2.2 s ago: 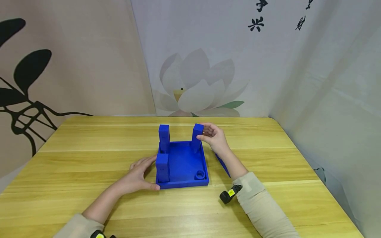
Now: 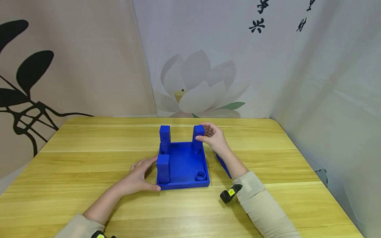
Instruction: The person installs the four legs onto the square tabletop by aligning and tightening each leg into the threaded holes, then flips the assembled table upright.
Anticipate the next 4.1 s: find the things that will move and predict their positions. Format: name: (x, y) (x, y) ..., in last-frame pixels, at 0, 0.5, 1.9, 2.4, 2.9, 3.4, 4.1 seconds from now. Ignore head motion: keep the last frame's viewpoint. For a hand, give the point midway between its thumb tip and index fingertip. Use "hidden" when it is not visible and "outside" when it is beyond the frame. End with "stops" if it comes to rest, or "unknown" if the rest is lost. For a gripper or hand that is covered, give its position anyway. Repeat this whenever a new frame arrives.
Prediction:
right hand: (194, 131) (196, 128) (196, 130) (196, 130) (201, 134) (203, 146) (202, 166)

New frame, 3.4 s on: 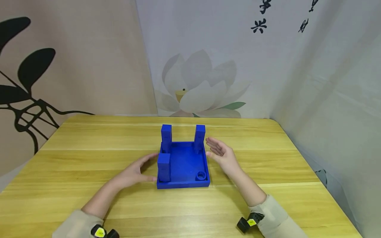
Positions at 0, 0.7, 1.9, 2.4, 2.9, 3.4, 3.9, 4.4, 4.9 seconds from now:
blue square tabletop with attached legs: (183, 165) (183, 165) (184, 165) (184, 164) (180, 164) (176, 163) (172, 163) stops
blue table leg: (199, 138) (199, 138) (199, 138) (196, 135) (189, 133) (181, 131) (172, 131) (166, 133) (162, 134)
left hand: (154, 164) (155, 152) (159, 150) (158, 151) (153, 154) (149, 155) (143, 160) (144, 164) (145, 168)
right hand: (204, 145) (202, 165) (203, 172) (203, 169) (202, 165) (200, 161) (199, 158) (196, 154) (192, 154)

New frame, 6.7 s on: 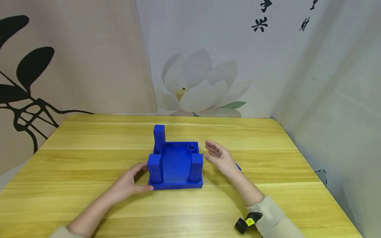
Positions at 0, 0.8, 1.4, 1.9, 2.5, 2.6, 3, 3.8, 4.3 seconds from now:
blue table leg: (237, 166) (237, 166) (227, 161) (228, 161) (228, 160) (227, 161) (228, 162) (228, 150) (227, 143)
right hand: (202, 148) (224, 156) (227, 164) (228, 166) (229, 165) (230, 165) (231, 164) (231, 153) (231, 142)

